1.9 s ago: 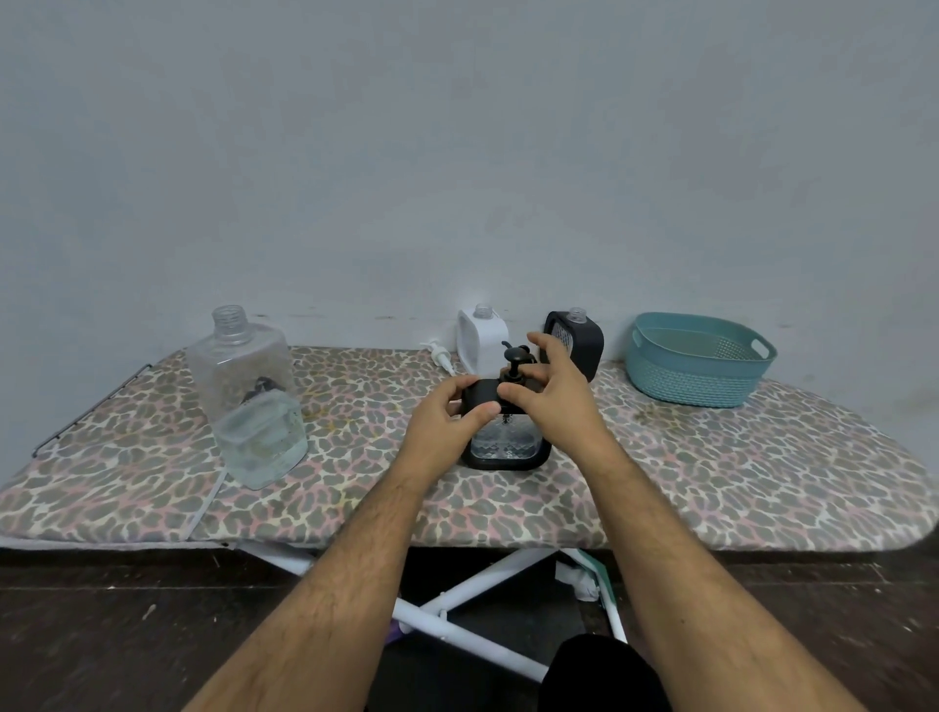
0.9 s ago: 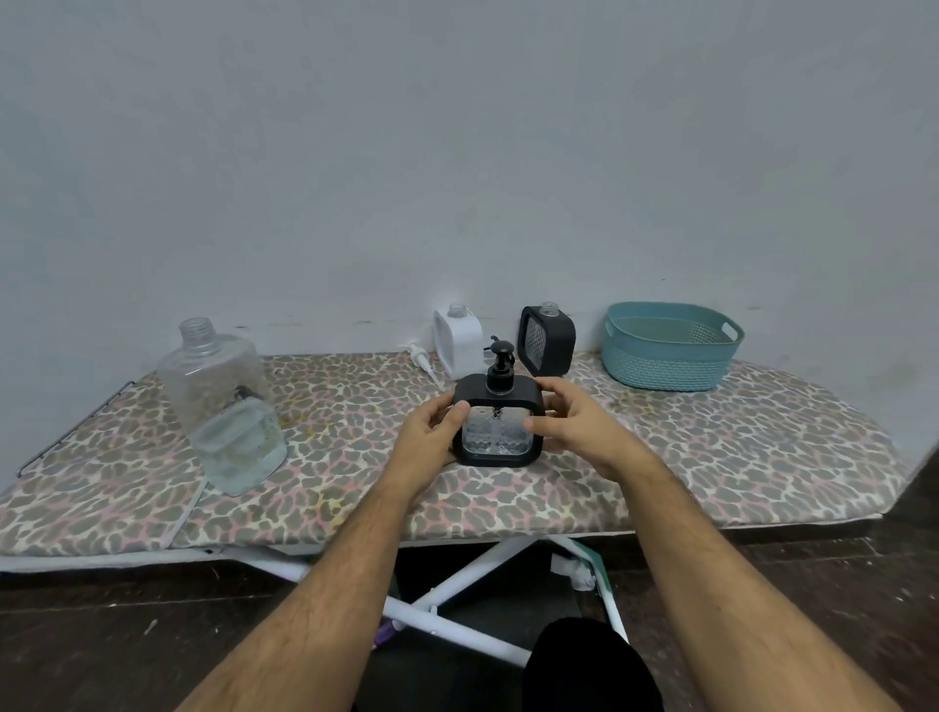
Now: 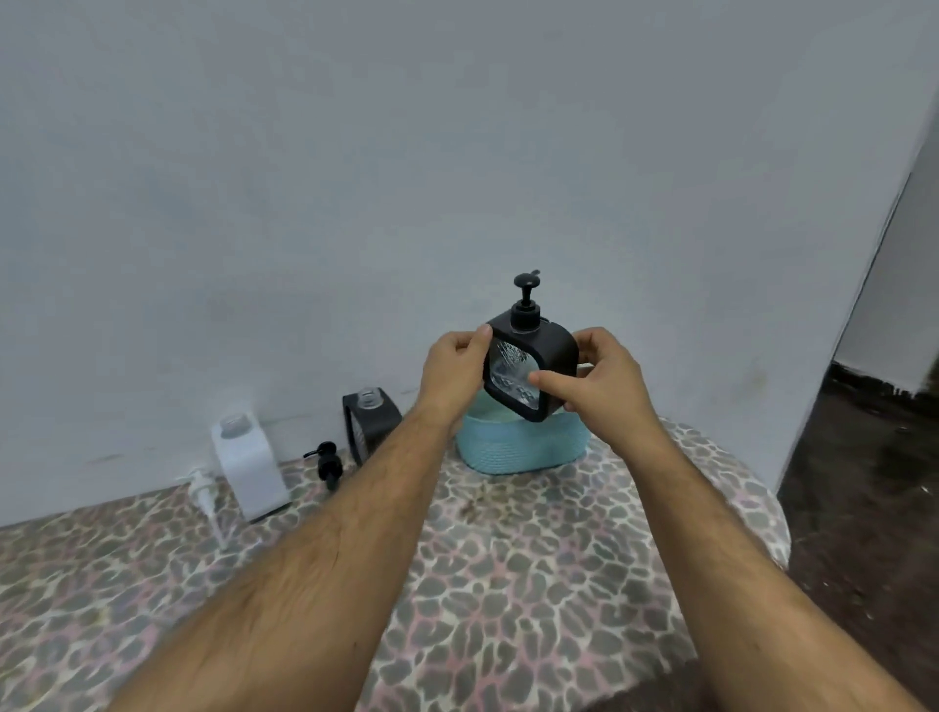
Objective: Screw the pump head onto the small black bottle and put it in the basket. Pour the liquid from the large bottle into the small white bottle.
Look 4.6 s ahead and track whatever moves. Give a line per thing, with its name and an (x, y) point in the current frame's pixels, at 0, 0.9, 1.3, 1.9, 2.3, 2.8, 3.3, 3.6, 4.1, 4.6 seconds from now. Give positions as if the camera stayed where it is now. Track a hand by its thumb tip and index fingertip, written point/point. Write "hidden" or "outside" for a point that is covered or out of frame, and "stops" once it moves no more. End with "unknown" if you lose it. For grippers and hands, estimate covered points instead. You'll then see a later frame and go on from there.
small black bottle with pump head: (528, 367) (547, 391) stops
small white bottle: (251, 468) (251, 468) (251, 468) (251, 468) (251, 468) (251, 468) (251, 468) (249, 465) (253, 477) (163, 638)
left hand: (486, 323)/(493, 339) (545, 370)/(547, 383) (549, 373)/(545, 387) (545, 361)/(522, 353) (464, 423)/(447, 397) (247, 564)/(233, 522) (175, 480)/(158, 459) (205, 431)/(213, 432) (202, 451)/(193, 431) (111, 649)/(119, 569)
right hand: (530, 377)/(557, 351) (535, 407)/(570, 376) (542, 404)/(571, 387) (556, 387)/(570, 373) (539, 398)/(546, 390) (338, 538)/(355, 522) (226, 508)/(268, 454) (211, 490)/(259, 435) (252, 502)/(272, 446) (172, 673)/(175, 587)

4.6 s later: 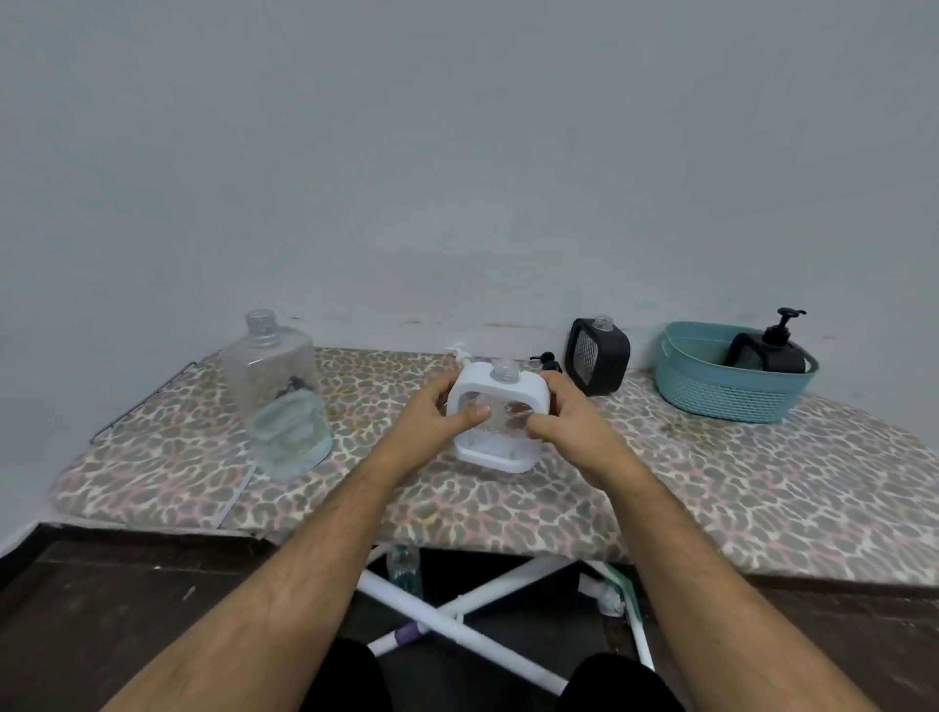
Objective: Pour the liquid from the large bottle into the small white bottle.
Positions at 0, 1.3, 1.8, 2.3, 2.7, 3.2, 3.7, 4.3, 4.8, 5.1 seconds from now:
small white bottle: (499, 417) (493, 448) (491, 446) (498, 441) (497, 440) (499, 441) (523, 436) stops
large clear bottle: (277, 398) (277, 398) (277, 398) (277, 398) (281, 399) (303, 398) (391, 396) (416, 403) (432, 403) (432, 401)
left hand: (491, 405)/(480, 371) (474, 453)/(460, 409) (337, 413)/(331, 404) (299, 407)/(216, 376) (304, 415)/(256, 385) (327, 420)/(292, 395) (393, 421)/(375, 361) (398, 445)/(408, 377) (413, 447)/(428, 377) (415, 444)/(434, 376)
right hand: (521, 429)/(514, 389) (493, 454)/(511, 393) (489, 447)/(514, 413) (491, 451)/(531, 403) (478, 470)/(519, 406) (481, 464)/(521, 415) (501, 455)/(544, 416) (504, 455)/(552, 408) stops

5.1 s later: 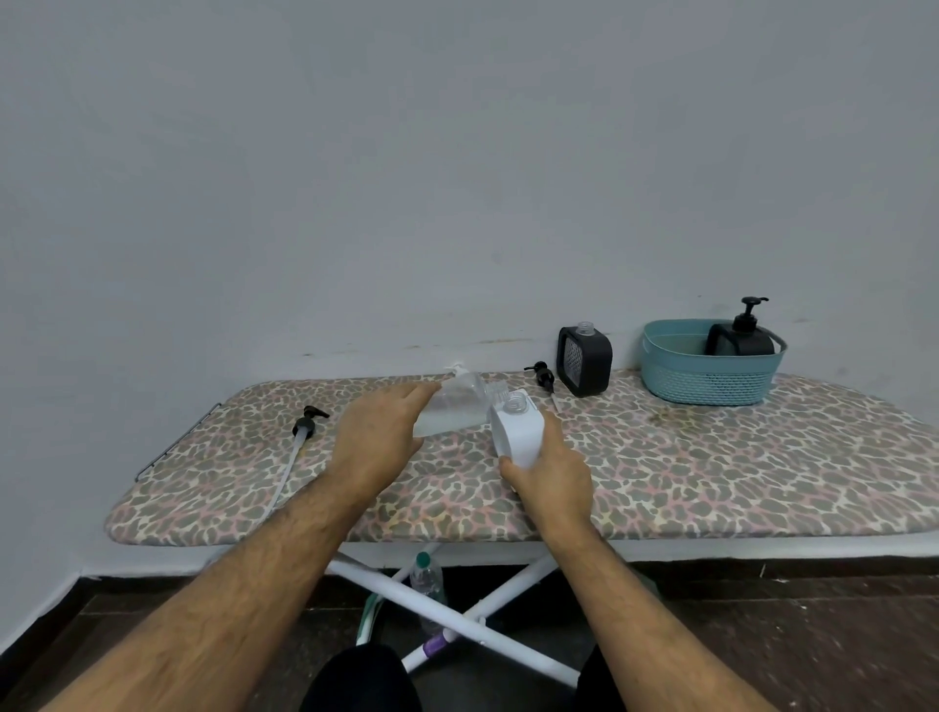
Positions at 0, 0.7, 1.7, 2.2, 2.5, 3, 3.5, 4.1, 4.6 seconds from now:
left hand: (420, 449)/(430, 387) (420, 436)/(437, 375) (415, 433)/(437, 374) (415, 432)/(438, 374) (415, 430)/(438, 372) stops

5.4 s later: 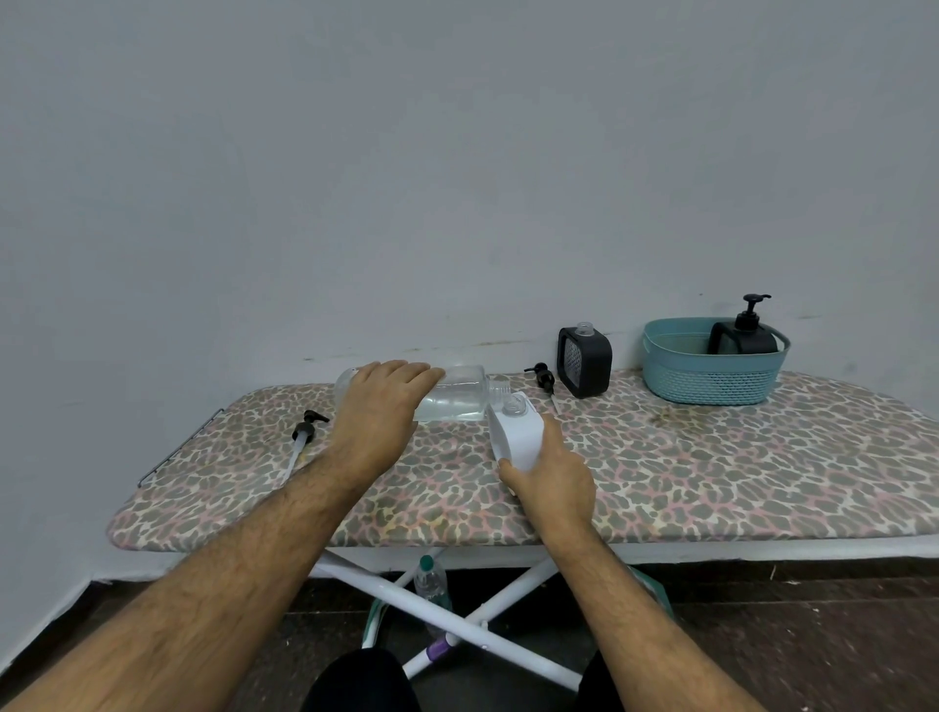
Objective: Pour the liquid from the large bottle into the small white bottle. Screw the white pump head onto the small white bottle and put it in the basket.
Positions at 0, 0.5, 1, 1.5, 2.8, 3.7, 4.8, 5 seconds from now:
small white bottle: (516, 432) (516, 431) (516, 431) (515, 432) (515, 434) (549, 432) (563, 427) (564, 427)
large clear bottle: (427, 395) (427, 394) (428, 412) (429, 416) (301, 421) stops
left hand: (406, 431)/(435, 377) (403, 428)/(434, 375) (417, 446)/(431, 388) (430, 436)/(415, 393) (339, 447)/(264, 427) (464, 451)/(453, 426) (481, 390)/(473, 388) (472, 374)/(456, 378)
right hand: (503, 455)/(545, 412) (503, 456)/(546, 411) (503, 456)/(544, 412) (503, 457)/(543, 413) (503, 459)/(544, 423) (543, 451)/(572, 412) (556, 427)/(576, 395) (558, 430)/(576, 398)

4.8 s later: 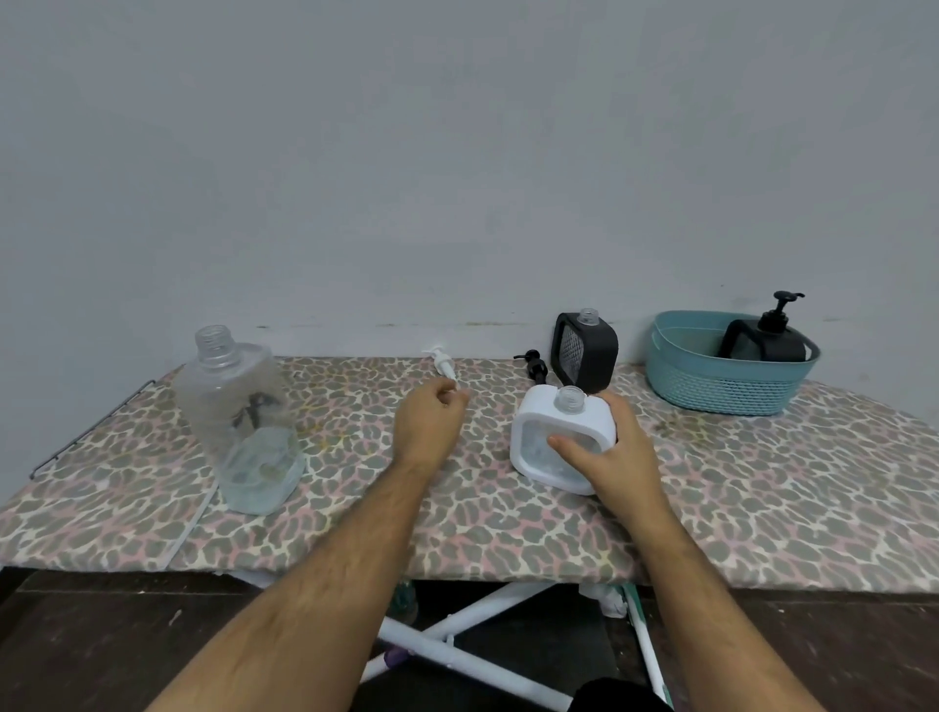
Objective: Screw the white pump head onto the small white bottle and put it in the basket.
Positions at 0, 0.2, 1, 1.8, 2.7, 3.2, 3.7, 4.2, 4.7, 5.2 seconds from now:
small white bottle: (562, 439) (562, 438) (563, 437) (560, 441) (534, 451) (502, 453) (505, 454) stops
white pump head: (443, 364) (443, 360) (459, 344) (523, 287) (538, 386) (501, 393) stops
left hand: (465, 385)/(455, 379) (454, 362)/(436, 364) (464, 348)/(458, 366) (535, 307)/(529, 286) (545, 408)/(541, 381) (508, 414)/(506, 389) (515, 400)/(513, 384) (532, 408)/(522, 399) (505, 398)/(511, 391) (529, 405)/(503, 388)
right hand: (553, 438)/(581, 402) (554, 441)/(579, 404) (553, 441)/(583, 401) (554, 442)/(577, 409) (524, 451)/(545, 414) (492, 456)/(510, 416) stops

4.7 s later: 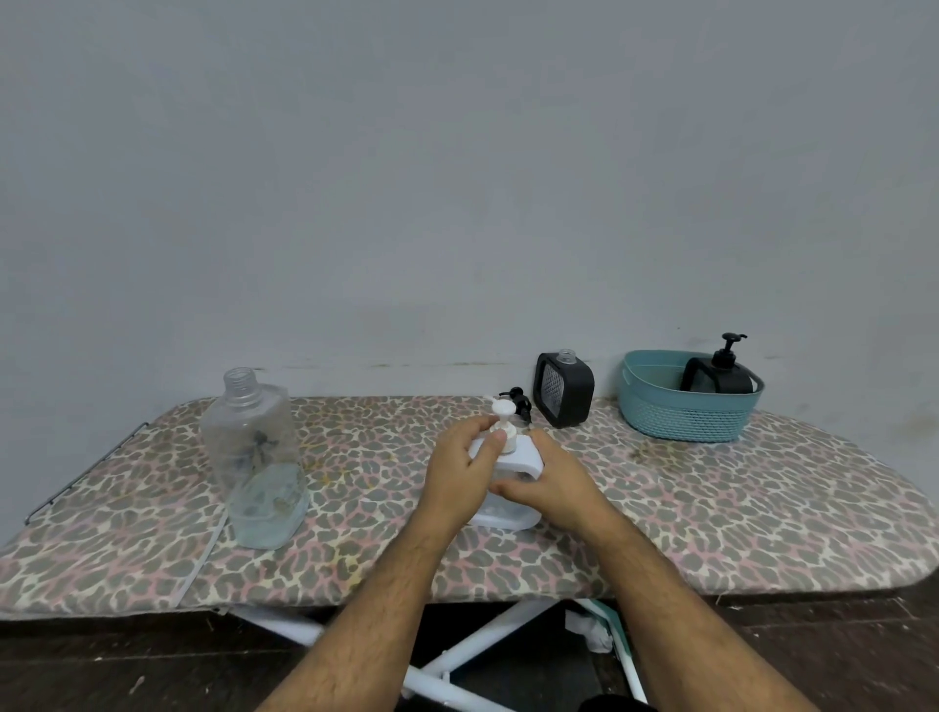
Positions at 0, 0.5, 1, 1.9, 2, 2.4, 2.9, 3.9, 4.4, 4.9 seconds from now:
small white bottle: (506, 482) (506, 480) (508, 480) (509, 481) (506, 481) (509, 481) (504, 482) (498, 479) (524, 473) (639, 408)
white pump head: (503, 424) (503, 422) (504, 423) (505, 423) (503, 423) (505, 423) (504, 422) (501, 427) (527, 421) (649, 358)
left hand: (502, 428)/(506, 423) (523, 435)/(499, 420) (535, 439)/(494, 425) (524, 436)/(502, 439) (522, 437)/(510, 428) (531, 436)/(499, 415) (521, 438)/(504, 418) (485, 453)/(469, 424) (507, 448)/(502, 432) (623, 373)/(617, 360)
right hand: (492, 484)/(508, 449) (491, 481)/(504, 448) (492, 481)/(502, 447) (489, 478)/(505, 450) (490, 483)/(506, 448) (490, 479)/(507, 449) (492, 481)/(507, 447) (508, 488)/(515, 427) (552, 480)/(547, 435) (656, 418)/(669, 387)

